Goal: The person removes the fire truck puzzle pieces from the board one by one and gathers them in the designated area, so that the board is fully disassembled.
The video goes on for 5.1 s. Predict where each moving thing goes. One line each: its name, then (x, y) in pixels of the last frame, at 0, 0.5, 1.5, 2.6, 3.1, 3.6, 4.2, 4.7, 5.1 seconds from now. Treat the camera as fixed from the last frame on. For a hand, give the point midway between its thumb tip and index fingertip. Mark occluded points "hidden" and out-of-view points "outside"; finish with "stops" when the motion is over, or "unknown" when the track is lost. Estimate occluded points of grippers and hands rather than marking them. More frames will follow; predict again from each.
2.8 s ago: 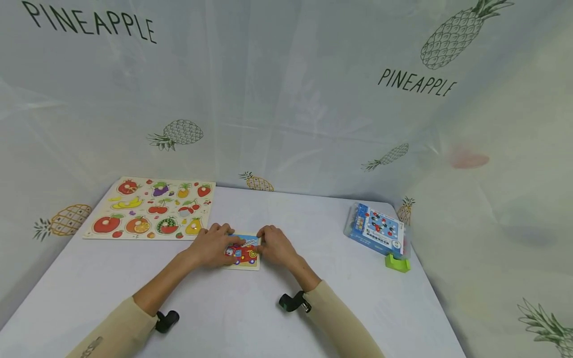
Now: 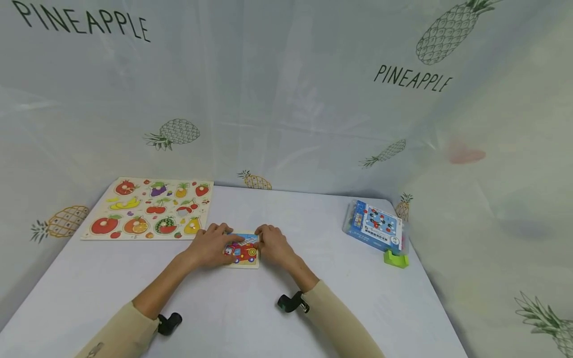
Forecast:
blue jigsaw piece with ladder tip and red tab: (252, 239) (253, 238) (255, 236) (288, 238) stops
right hand: (254, 242) (254, 240) (258, 236) (292, 239) stops

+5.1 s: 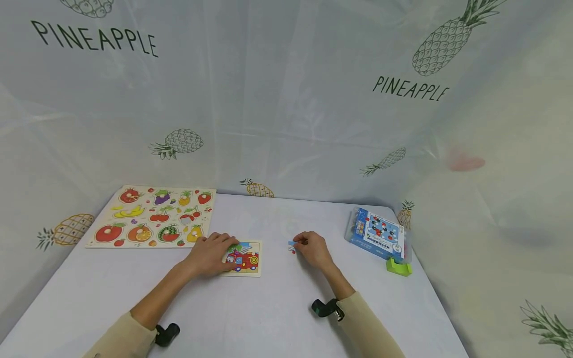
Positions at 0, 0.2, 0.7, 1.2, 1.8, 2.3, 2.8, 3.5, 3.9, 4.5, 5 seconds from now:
right hand: (295, 246) (295, 246) (287, 242) (259, 252) (247, 254) (248, 254) (247, 253) (247, 252) (247, 253) (247, 251) (246, 247)

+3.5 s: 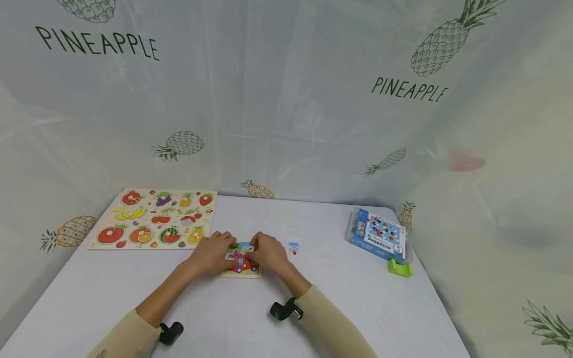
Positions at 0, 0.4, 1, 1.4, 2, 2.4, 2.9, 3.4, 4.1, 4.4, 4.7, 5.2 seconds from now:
blue jigsaw piece with ladder and green tab: (244, 247) (244, 247) (245, 246) (245, 246) (244, 246) (246, 245) (256, 244) (273, 244) (279, 246) stops
right hand: (248, 253) (248, 254) (248, 252) (246, 248) (246, 248) (250, 245) (260, 244) (276, 243) (283, 246) stops

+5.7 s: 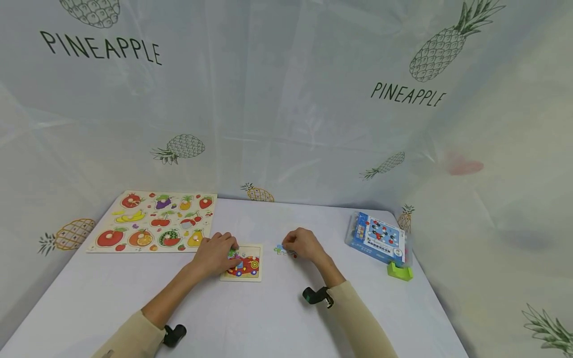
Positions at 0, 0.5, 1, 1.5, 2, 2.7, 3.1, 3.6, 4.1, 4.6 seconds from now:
right hand: (284, 249) (283, 249) (282, 254) (283, 254) (282, 254) (256, 253) (243, 260) (237, 260) stops

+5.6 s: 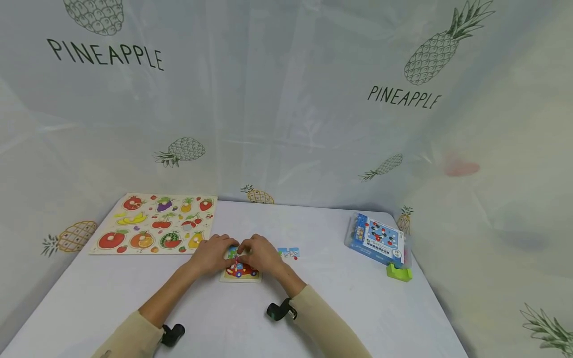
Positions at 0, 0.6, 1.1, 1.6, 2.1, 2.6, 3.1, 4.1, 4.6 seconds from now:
jigsaw piece with green tree and blue sky: (232, 252) (232, 252) (232, 252) (234, 250) (254, 245) (267, 252) stops
right hand: (236, 259) (237, 255) (237, 252) (236, 249) (257, 243) (269, 250) stops

